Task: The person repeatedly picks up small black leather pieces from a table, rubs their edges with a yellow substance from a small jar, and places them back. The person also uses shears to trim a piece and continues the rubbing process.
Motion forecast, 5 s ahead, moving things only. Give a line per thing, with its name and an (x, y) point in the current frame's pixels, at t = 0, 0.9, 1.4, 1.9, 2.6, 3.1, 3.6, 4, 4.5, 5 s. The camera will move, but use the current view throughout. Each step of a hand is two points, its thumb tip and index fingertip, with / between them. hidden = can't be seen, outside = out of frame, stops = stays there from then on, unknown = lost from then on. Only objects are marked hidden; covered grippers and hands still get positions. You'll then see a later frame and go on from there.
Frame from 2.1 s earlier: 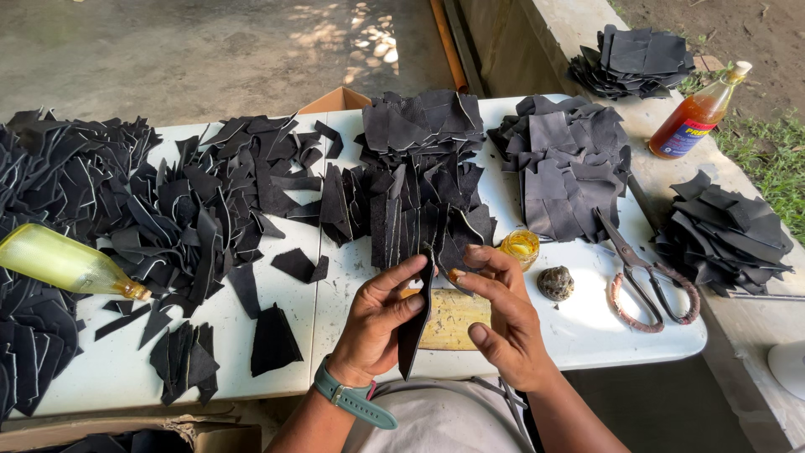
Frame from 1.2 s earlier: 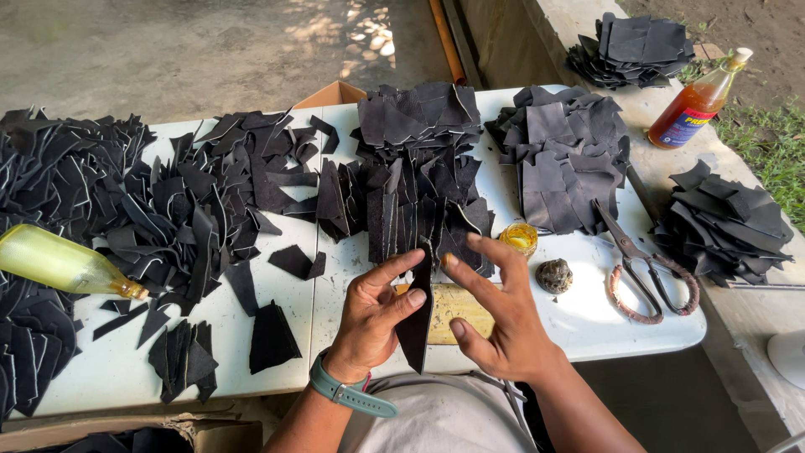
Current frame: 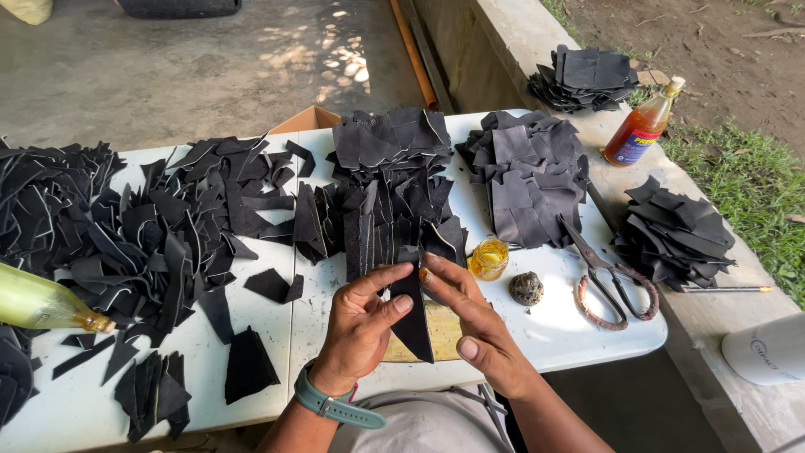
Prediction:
pointed black leather piece: (413, 315) (401, 294) (403, 291) (387, 288) (381, 290) (393, 285) (396, 290) (396, 287) (393, 309) (390, 310)
left hand: (405, 303)/(407, 271) (400, 312)/(400, 254) (402, 314)/(402, 258) (386, 310)/(387, 258) (378, 302)/(375, 257) (393, 303)/(393, 248) (394, 308)/(395, 251) (393, 306)/(395, 257) (389, 299)/(389, 257) (387, 299)/(386, 254)
right hand: (465, 346)/(424, 281) (441, 367)/(425, 317) (436, 354)/(423, 293) (424, 383)/(404, 339) (434, 387)/(411, 335) (440, 369)/(420, 307) (433, 361)/(419, 308) (438, 391)/(414, 343) (426, 381)/(411, 330) (422, 365)/(407, 320)

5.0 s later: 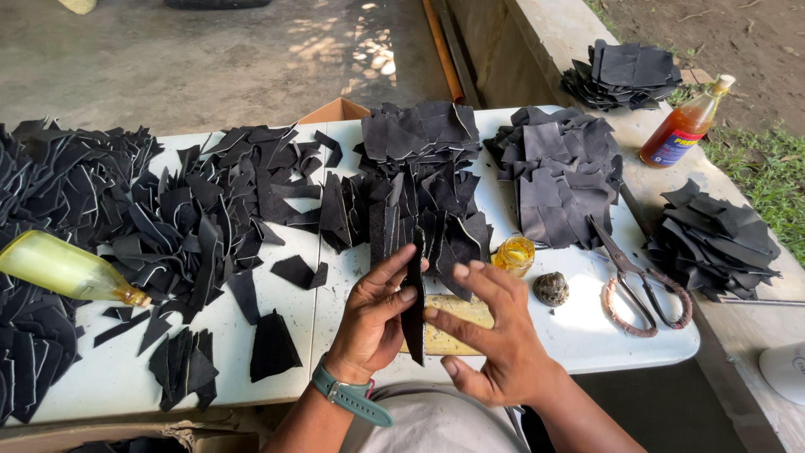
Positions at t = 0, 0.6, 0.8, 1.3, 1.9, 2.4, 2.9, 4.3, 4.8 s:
pointed black leather piece: (414, 305) (413, 325) (416, 334) (374, 307) (344, 273) (329, 234) (385, 211) (474, 240) (460, 250)
left hand: (412, 293)/(411, 248) (411, 312)/(415, 266) (415, 322)/(422, 273) (378, 299)/(373, 278) (332, 258)/(318, 247) (316, 239)/(306, 243) (374, 217)/(361, 225) (471, 279)/(470, 273) unknown
right hand: (446, 361)/(432, 315) (446, 349)/(436, 296) (448, 330)/(443, 277) (481, 301)/(479, 254) (480, 307)/(481, 260) (491, 300)/(491, 258) (505, 290)/(509, 252) (557, 241)/(550, 217) (563, 252)/(558, 212)

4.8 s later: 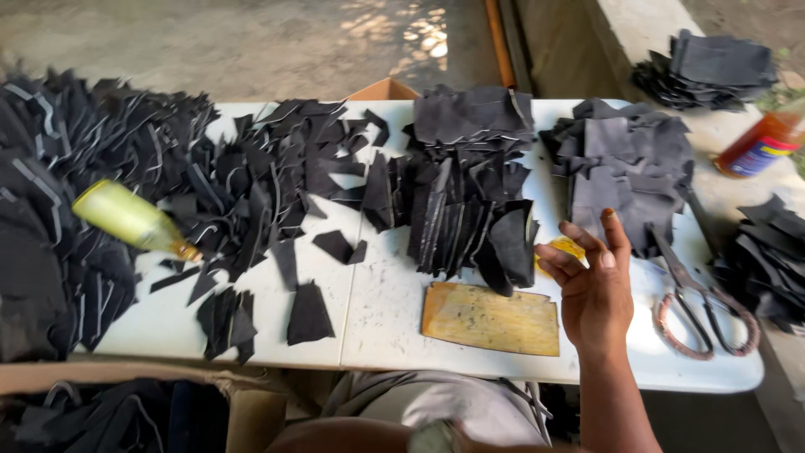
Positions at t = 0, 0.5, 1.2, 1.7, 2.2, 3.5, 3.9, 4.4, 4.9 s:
curved black leather strip: (338, 247) (338, 247) (333, 243) (408, 306) (415, 304) (411, 339) (410, 336) (428, 316) (420, 303)
right hand: (607, 254)/(604, 212) (568, 267)/(560, 226) (556, 283)/(559, 260) (556, 284)/(557, 255) (550, 273)/(549, 250) (475, 364)/(455, 312) (457, 358)/(449, 308) (437, 352)/(472, 274) (450, 378)/(445, 315)

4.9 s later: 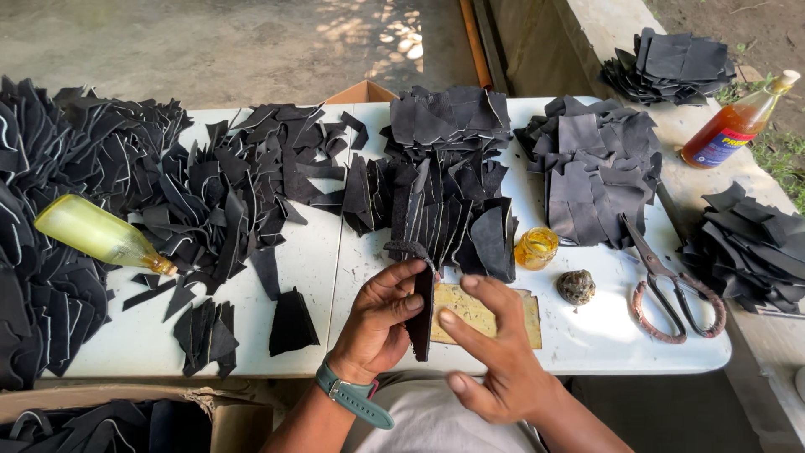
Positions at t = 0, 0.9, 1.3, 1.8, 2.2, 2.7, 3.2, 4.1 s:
curved black leather strip: (421, 299) (411, 280) (410, 275) (418, 281) (417, 282) (421, 288) (416, 287) (415, 281)
right hand: (452, 375)/(446, 312) (464, 361)/(445, 334) (457, 351)/(442, 324) (454, 325)/(439, 279) (460, 324)/(430, 298) (468, 325)/(444, 301) (452, 373)/(427, 348) (462, 359)/(440, 336)

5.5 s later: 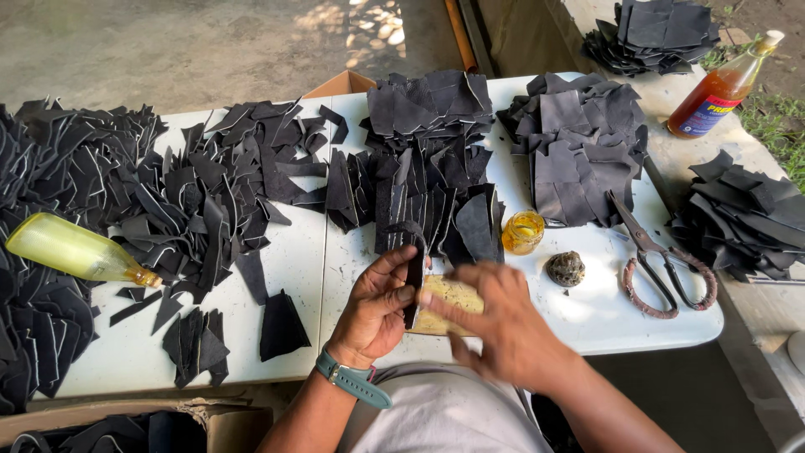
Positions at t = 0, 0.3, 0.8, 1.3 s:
curved black leather strip: (414, 271) (410, 271) (395, 227) (445, 212)
dark mottled round lump: (566, 268) (566, 268) (566, 268) (570, 250)
left hand: (409, 288)/(412, 251) (414, 295)/(414, 256) (380, 231)/(381, 226) (429, 223)/(430, 218)
right hand: (455, 336)/(419, 296) (472, 286)/(446, 237) (560, 287)/(581, 232) (563, 264)/(580, 235)

